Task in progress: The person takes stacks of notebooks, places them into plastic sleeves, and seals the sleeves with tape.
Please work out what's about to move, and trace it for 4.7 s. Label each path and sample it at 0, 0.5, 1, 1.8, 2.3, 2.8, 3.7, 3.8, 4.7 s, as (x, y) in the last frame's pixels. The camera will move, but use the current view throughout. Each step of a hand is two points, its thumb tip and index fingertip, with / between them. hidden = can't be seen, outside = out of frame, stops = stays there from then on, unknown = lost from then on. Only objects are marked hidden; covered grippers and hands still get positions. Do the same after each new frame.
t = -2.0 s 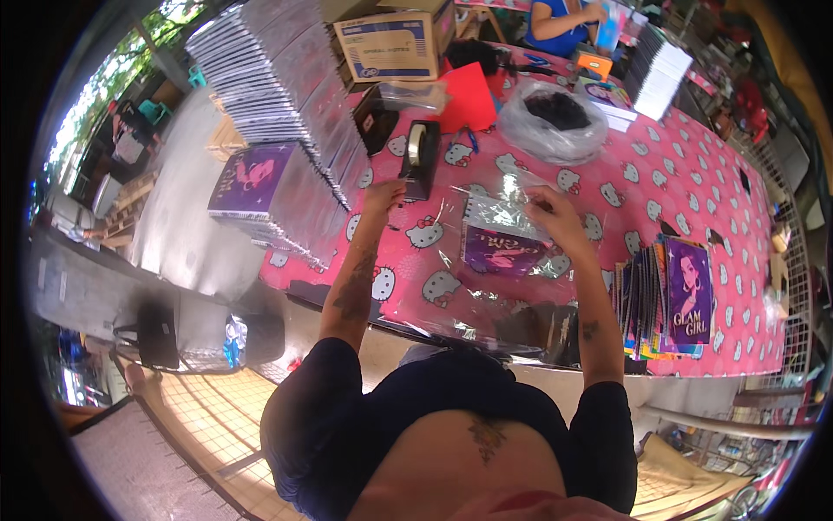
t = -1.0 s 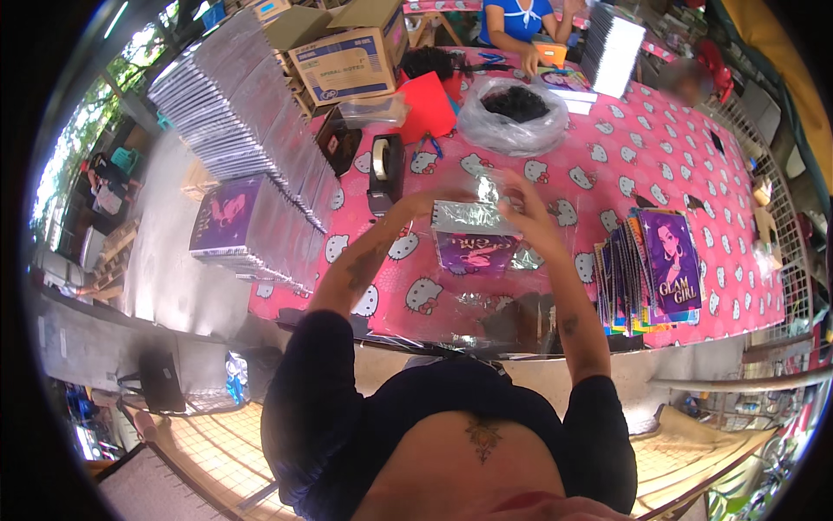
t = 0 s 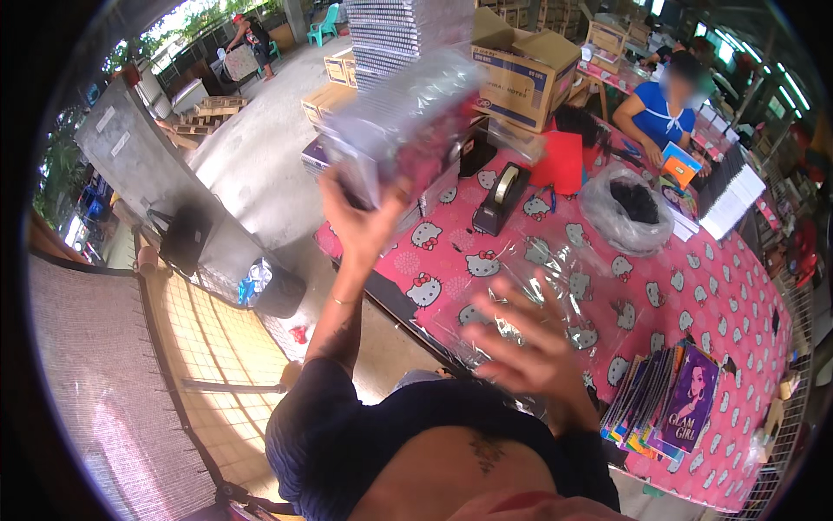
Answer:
plastic-wrapped purple notebook stack: (401, 128) (353, 130) (360, 125) stops
stack of purple and blue spiral notebooks: (683, 397) (683, 397) (684, 398) (701, 390) (488, 271) (404, 249) (425, 241) (407, 238) (410, 236)
left hand: (406, 182)/(348, 158) (332, 138)/(321, 150) (659, 400)/(657, 385) (646, 394)/(680, 396) (466, 292)/(452, 239) (390, 268)/(368, 232) (409, 252)/(377, 202) (418, 272)/(409, 218) (396, 240)/(376, 206)
right hand: (476, 368)/(469, 329) (702, 379)/(723, 362) (700, 401)/(697, 407) (726, 403)/(715, 386) (514, 284)/(534, 245) (416, 250)/(437, 223) (420, 265)/(435, 233) (421, 264)/(435, 232) (450, 271)/(468, 250)

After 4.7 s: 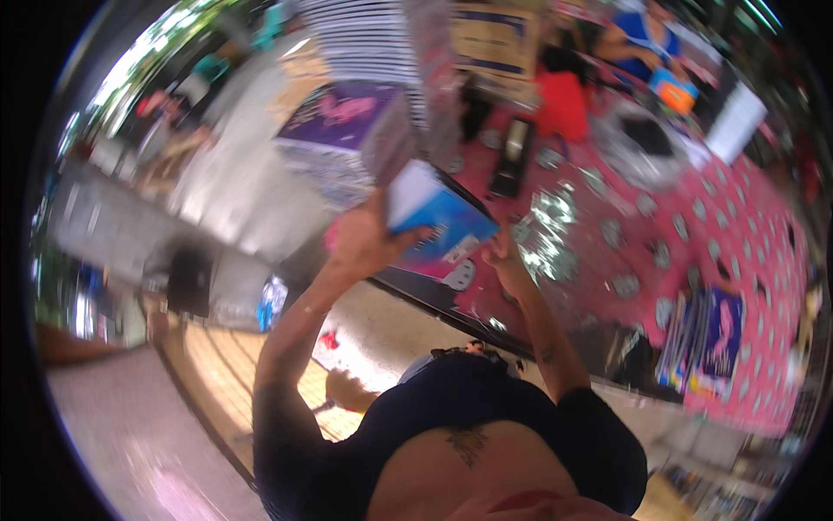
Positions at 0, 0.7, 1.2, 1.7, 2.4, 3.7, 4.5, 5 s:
stack of purple and blue spiral notebooks: (436, 224) (598, 269) stops
clear plastic sleeve: hidden (577, 297) (570, 286) (577, 285) (594, 267) (599, 259) (605, 253) (591, 248)
left hand: (424, 233)/(391, 200) (588, 251)/(561, 247) (520, 315)/(519, 305) (521, 298)/(528, 287) (539, 216)/(538, 218) (623, 213)/(626, 208) (628, 205)/(629, 202) (623, 211)/(627, 212)
right hand: (485, 249)/(494, 221) (628, 289)/(619, 292) (583, 357)/(588, 351) (601, 360)/(604, 344) (645, 309)/(643, 302) (563, 305)/(588, 277) stops

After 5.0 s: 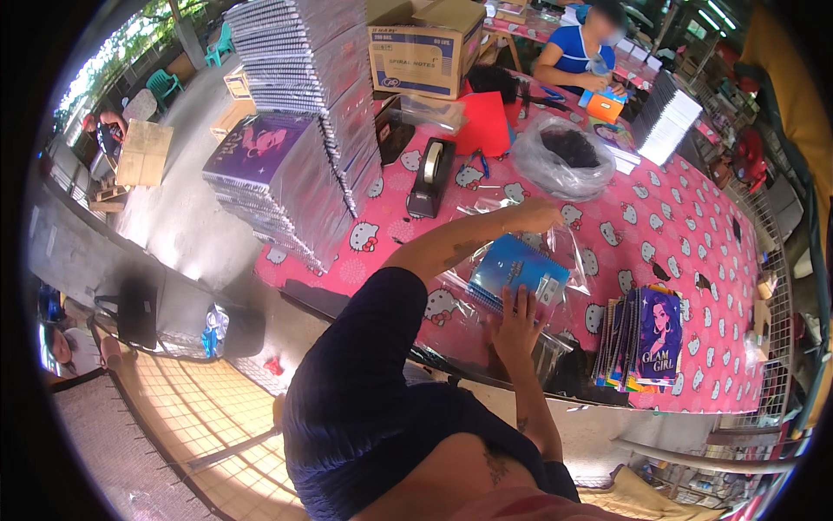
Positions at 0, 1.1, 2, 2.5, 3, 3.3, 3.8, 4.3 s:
clear plastic sleeve: (518, 263) (524, 263) (526, 273) (527, 274) (522, 274) (521, 270) (530, 255) (537, 262)
left hand: (551, 227)/(555, 227) (523, 299)/(533, 285) (424, 200)/(428, 199) (524, 287)/(515, 291) (513, 300)/(500, 290) (526, 323)/(531, 306) (483, 251)/(492, 238) (423, 181)/(422, 179)
right hand: (493, 318)/(509, 289) (525, 311)/(538, 290) (520, 324)/(536, 301) (517, 323)/(532, 304) (522, 307)/(534, 300) (548, 255)/(559, 249) (602, 256)/(582, 253) (527, 263)/(533, 236)

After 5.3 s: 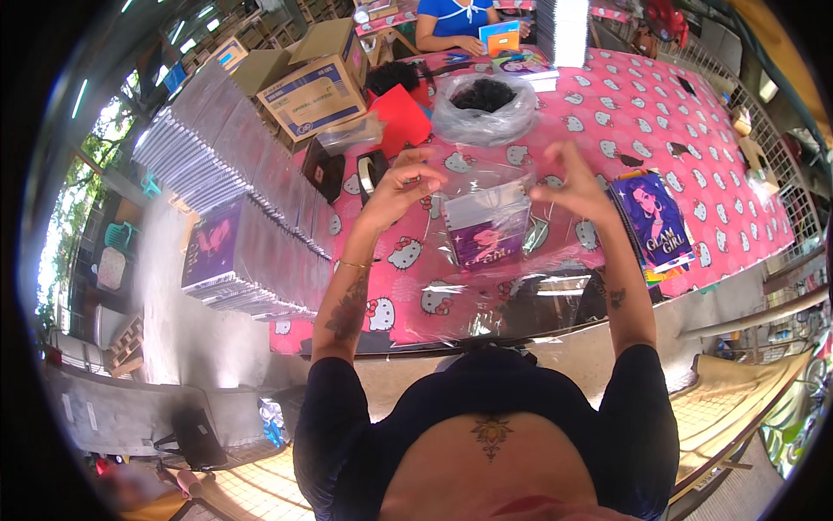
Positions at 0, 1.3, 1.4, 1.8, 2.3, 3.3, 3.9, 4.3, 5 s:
stack of purple and blue spiral notebooks: (488, 228) (489, 239) (489, 236) (482, 234) (482, 232) (478, 235) (495, 231) (505, 189) (510, 228)
clear plastic sleeve: (487, 211) (485, 223) (486, 220) (480, 219) (478, 216) (477, 220) (503, 217) (505, 181) (504, 214)
left hand: (438, 186)/(442, 181) (465, 227)/(465, 215) (473, 223)/(466, 199) (469, 189)/(469, 193) (364, 204)/(362, 206) (467, 195)/(461, 194) (498, 227)/(484, 192) (469, 230)/(443, 197) (366, 197)/(361, 204)
right hand: (528, 202)/(533, 161) (498, 227)/(497, 212) (496, 218)/(497, 202) (487, 205)/(480, 194) (487, 198)/(482, 190) (488, 200)/(482, 188) (534, 214)/(529, 211) (533, 199)/(525, 189) (483, 211)/(482, 185)

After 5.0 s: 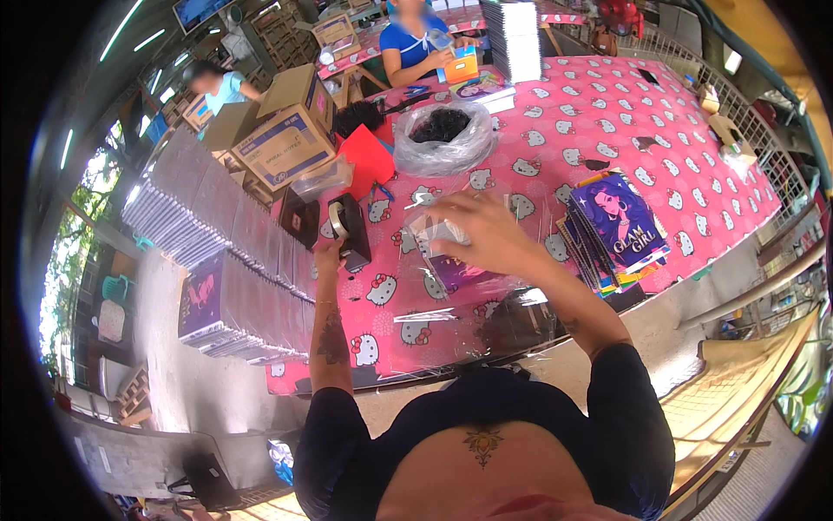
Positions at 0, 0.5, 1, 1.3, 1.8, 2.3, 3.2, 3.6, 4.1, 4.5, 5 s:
left hand: (342, 237)/(338, 243) (344, 263)/(342, 263) (410, 218)/(414, 211) (444, 214)/(449, 209) (463, 213)/(458, 180) (428, 219)/(428, 209) (450, 236)/(440, 217) (406, 202)/(405, 201) (333, 266)/(334, 264) (434, 218)/(425, 212) (427, 234)/(429, 223)
right hand: (438, 242)/(434, 218) (426, 251)/(425, 229) (452, 245)/(453, 213) (484, 266)/(473, 232) (471, 248)/(462, 232) (451, 196)/(447, 185) (465, 225)/(459, 205) (465, 216)/(458, 203) (457, 217)/(452, 206) (467, 215)/(458, 203) (483, 217)/(483, 181)

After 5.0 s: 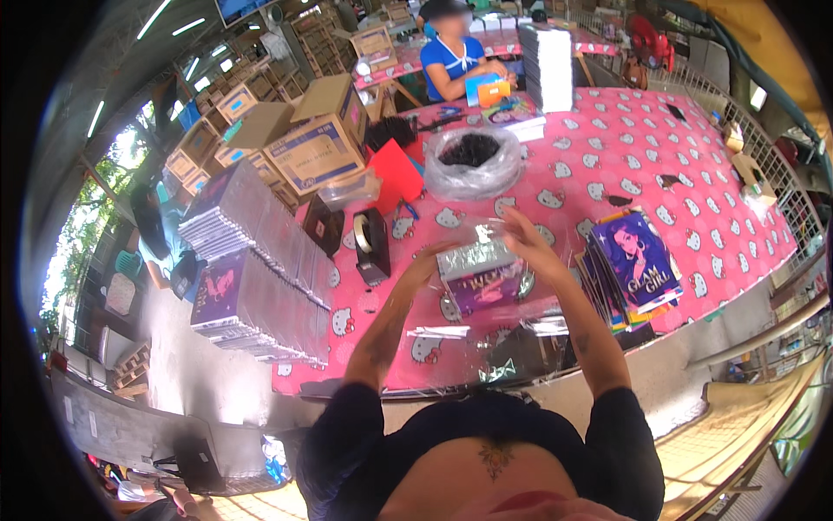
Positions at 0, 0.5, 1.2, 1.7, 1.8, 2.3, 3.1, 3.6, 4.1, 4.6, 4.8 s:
stack of purple and blue spiral notebooks: (482, 276) (352, 286) (204, 287) (208, 280) stops
stack of purple and blue spiral notebooks: (634, 262) (634, 262) (634, 262) (634, 261) (632, 260) (627, 261) (616, 262) (623, 243) (506, 305) (503, 304) (499, 304)
clear plastic sleeve: (480, 262) (355, 280) (208, 287) stops
left hand: (446, 257)/(450, 246) (331, 322)/(287, 301) (194, 306)/(194, 314) (541, 291)/(540, 264) (597, 287)/(586, 270) (612, 279)/(605, 274) (599, 274)/(603, 271) (581, 295)/(604, 264) (492, 326)/(478, 289) (489, 324)/(469, 285) (489, 326)/(476, 289)
right hand: (503, 246)/(505, 211) (470, 324)/(461, 282) (469, 320)/(461, 282) (645, 247)/(658, 247) (641, 248)/(654, 254) (640, 251)/(652, 254) (634, 247)/(644, 236) (648, 232)/(626, 229) (527, 325)/(543, 277) (512, 322)/(538, 276) (511, 325)/(530, 285)

